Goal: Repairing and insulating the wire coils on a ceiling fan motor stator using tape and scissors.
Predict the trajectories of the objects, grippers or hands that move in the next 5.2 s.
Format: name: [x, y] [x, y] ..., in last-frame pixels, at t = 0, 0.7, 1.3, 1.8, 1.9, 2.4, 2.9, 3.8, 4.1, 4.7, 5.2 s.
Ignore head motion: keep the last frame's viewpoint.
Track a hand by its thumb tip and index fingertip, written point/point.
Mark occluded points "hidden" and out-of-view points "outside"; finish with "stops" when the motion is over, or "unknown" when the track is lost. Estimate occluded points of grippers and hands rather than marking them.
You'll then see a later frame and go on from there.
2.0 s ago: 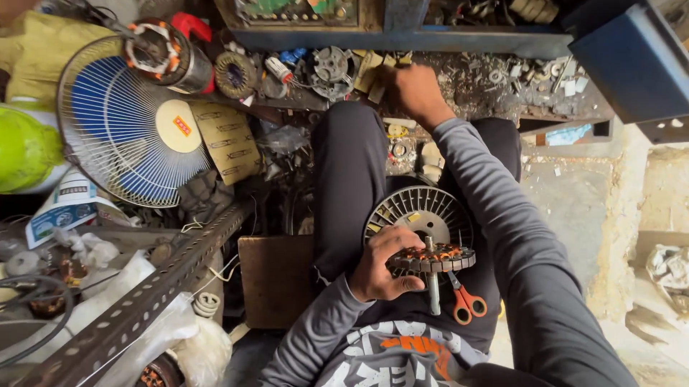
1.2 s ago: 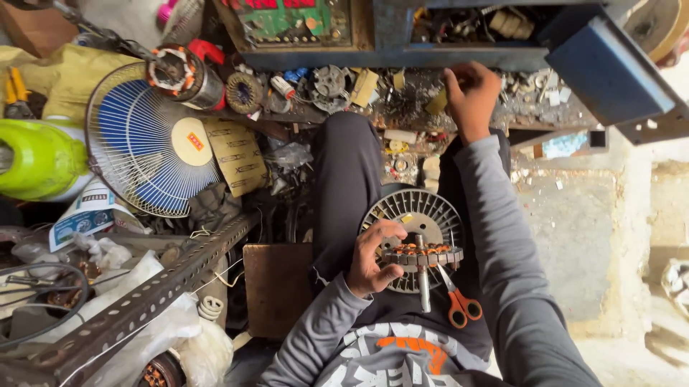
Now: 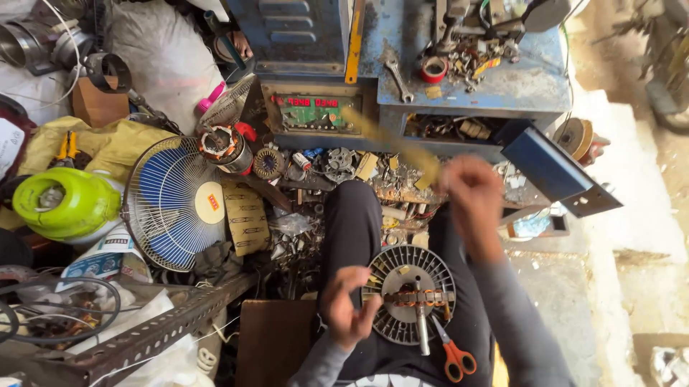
copper-wound fan stator with shaft: [418, 298] [418, 298] [418, 298] [418, 298] [418, 298] [418, 298] [418, 298] [418, 298] [418, 298] [405, 227] [397, 233]
orange-handled scissors: [452, 354] [452, 354] [459, 327] [421, 353] [412, 354] [400, 352] [396, 348] [409, 327] [444, 305] [436, 310] [436, 310]
long yellow insulation strip: [390, 140] [369, 332] [356, 315] [355, 316] [351, 316] [340, 324] [338, 322] [340, 312] [341, 308] [360, 304] [360, 304]
left hand: [378, 296]/[371, 280] [404, 332]/[395, 340] [389, 304]/[384, 315] [391, 311]/[388, 318] [389, 312]/[388, 314] [382, 313]/[374, 322] [378, 310]/[362, 322] [385, 291]/[381, 286] [413, 301]/[405, 284] [406, 309]/[407, 300] [377, 259]/[378, 264]
right hand: [442, 177]/[444, 173] [463, 326]/[454, 318] [460, 343]/[459, 321] [424, 376]/[420, 334] [418, 377]/[403, 342] [404, 372]/[390, 339] [400, 366]/[387, 335] [416, 342]/[408, 325] [452, 325]/[457, 311] [419, 222]/[420, 213] [418, 244]/[419, 251]

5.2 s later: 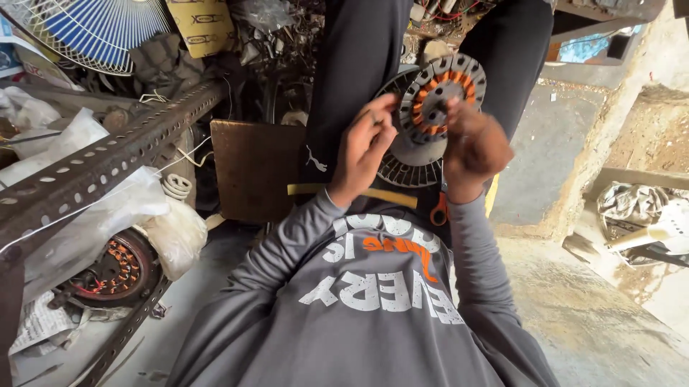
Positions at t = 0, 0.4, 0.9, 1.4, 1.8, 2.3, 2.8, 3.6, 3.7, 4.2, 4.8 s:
copper-wound fan stator with shaft: [441, 99] [433, 114] [429, 121] [438, 125] [434, 126] [445, 116] [439, 127] stops
left hand: [391, 127]/[390, 132] [398, 123]/[396, 127] [403, 110]/[407, 97] [417, 145]/[401, 145] [418, 157]/[404, 156] [430, 143]/[417, 142] [419, 164]/[411, 162] [423, 200]/[426, 203] [424, 203]/[426, 206] [439, 208]/[430, 203] [437, 208]/[426, 205]
right hand: [453, 110]/[454, 121] [438, 141]/[437, 145] [453, 99]/[458, 74] [457, 145]/[463, 142] [455, 154]/[463, 154] [476, 134]/[478, 126] [464, 155]/[465, 143] [445, 197]/[447, 190] [445, 200]/[450, 189] [440, 208]/[445, 194] [446, 199]/[447, 189]

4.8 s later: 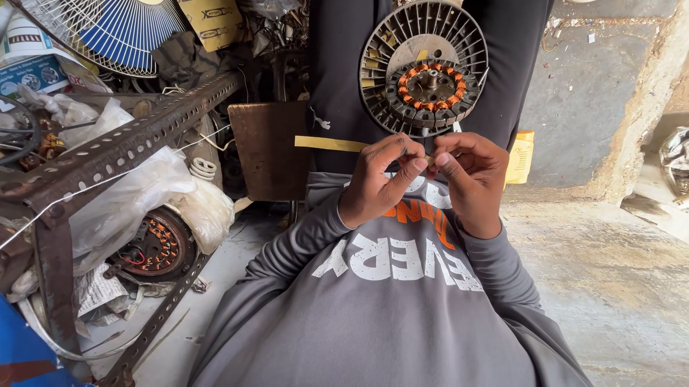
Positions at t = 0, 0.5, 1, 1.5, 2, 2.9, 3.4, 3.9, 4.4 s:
orange-handled scissors: [456, 129] [456, 129] [456, 129] [442, 139] [461, 186] [400, 161] [440, 136] [445, 144] hidden
long yellow insulation strip: [357, 147] [357, 151] [364, 145] [370, 140] [359, 143] [357, 146] [374, 139] stops
left hand: [427, 163]/[418, 162] [392, 171]/[391, 146] [402, 142]/[390, 136] [384, 132]/[377, 148] [374, 136]/[378, 142] [376, 134]/[376, 139] [371, 55]/[371, 42] [375, 51]/[377, 55] [407, 154]/[409, 157]
right hand: [439, 155]/[439, 145] [664, 145]/[680, 131] outside [453, 163]/[463, 125] [480, 208]/[465, 184] [417, 187]/[412, 154] [449, 152]/[454, 131] [455, 154]/[458, 137] [416, 158]/[423, 146]

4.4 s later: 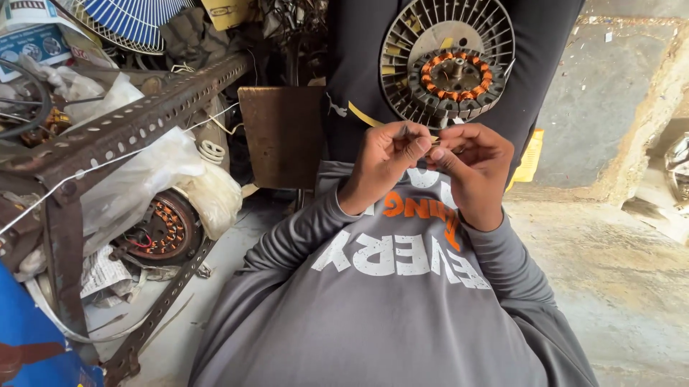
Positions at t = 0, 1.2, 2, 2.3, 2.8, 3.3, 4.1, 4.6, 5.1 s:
small yellow insulation piece: [434, 140] [428, 152] [428, 150] [423, 153] [415, 160] [419, 156] [433, 154] stops
left hand: [426, 144]/[428, 147] [423, 150]/[420, 147] [423, 149]/[423, 154] [414, 152]/[422, 143] [414, 160]/[400, 166] [417, 151]/[407, 159] [428, 155]/[427, 146] [435, 153]/[432, 151] [433, 149]/[428, 151]
right hand: [435, 149]/[443, 136] [433, 154]/[432, 148] [429, 155]/[467, 143] [426, 167]/[435, 154] [429, 167]/[422, 168] [432, 158]/[425, 157] [439, 155]/[445, 133] [437, 156]/[441, 149] [445, 150]/[439, 144]

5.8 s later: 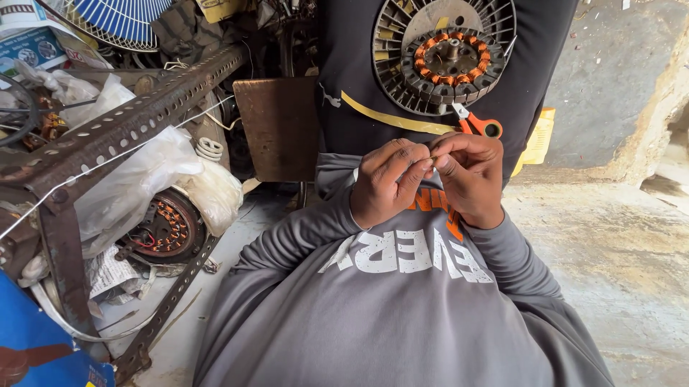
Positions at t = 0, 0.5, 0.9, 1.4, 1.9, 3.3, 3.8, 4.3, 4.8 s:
small yellow insulation piece: [434, 160] [436, 160] [432, 149] [435, 152] [441, 155] [443, 164] [442, 145] [433, 148] [434, 142]
left hand: [430, 160]/[427, 153] [434, 158]/[431, 157] [428, 148]/[427, 149] [434, 155]/[426, 153] [440, 151]/[436, 150] [443, 160]/[438, 157] [443, 150]/[440, 151] [427, 144]/[429, 146] [427, 143]/[425, 145]
right hand: [439, 159]/[436, 152] [439, 161]/[437, 158] [429, 158]/[435, 146] [439, 150]/[443, 144] [444, 159]/[446, 148] [447, 164]/[445, 158] [450, 144]/[449, 144] [437, 153]/[444, 143] [434, 152]/[438, 135]

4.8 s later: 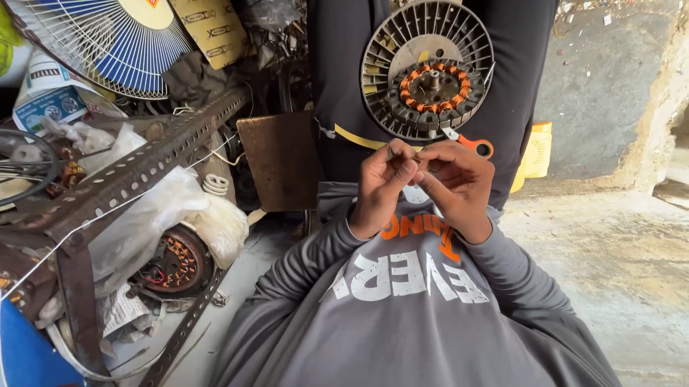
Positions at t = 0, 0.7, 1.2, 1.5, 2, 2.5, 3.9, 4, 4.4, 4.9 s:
orange-handled scissors: [469, 145] [458, 146] [468, 154] [446, 195] [430, 185] [431, 185] [466, 141] [464, 139] [441, 135] [441, 135]
small yellow insulation piece: [417, 160] [414, 161] [400, 154] [402, 153] [402, 154] [402, 155] [404, 155] [408, 153] [415, 155] hidden
left hand: [411, 162]/[410, 164] [407, 161]/[412, 162] [393, 158]/[395, 159] [395, 156]/[398, 159] [394, 157]/[400, 156] [394, 158]/[403, 157] [398, 151]/[402, 148] [401, 152]/[402, 148] [410, 154]/[407, 151] [430, 121]/[434, 97]
right hand: [417, 171]/[419, 154] [458, 155]/[458, 136] [477, 166]/[474, 141] [446, 214]/[442, 179] [436, 206]/[426, 173] [435, 203]/[427, 171] [473, 156]/[471, 132] [471, 148]/[468, 128] [430, 167]/[438, 145] [457, 132]/[460, 126]

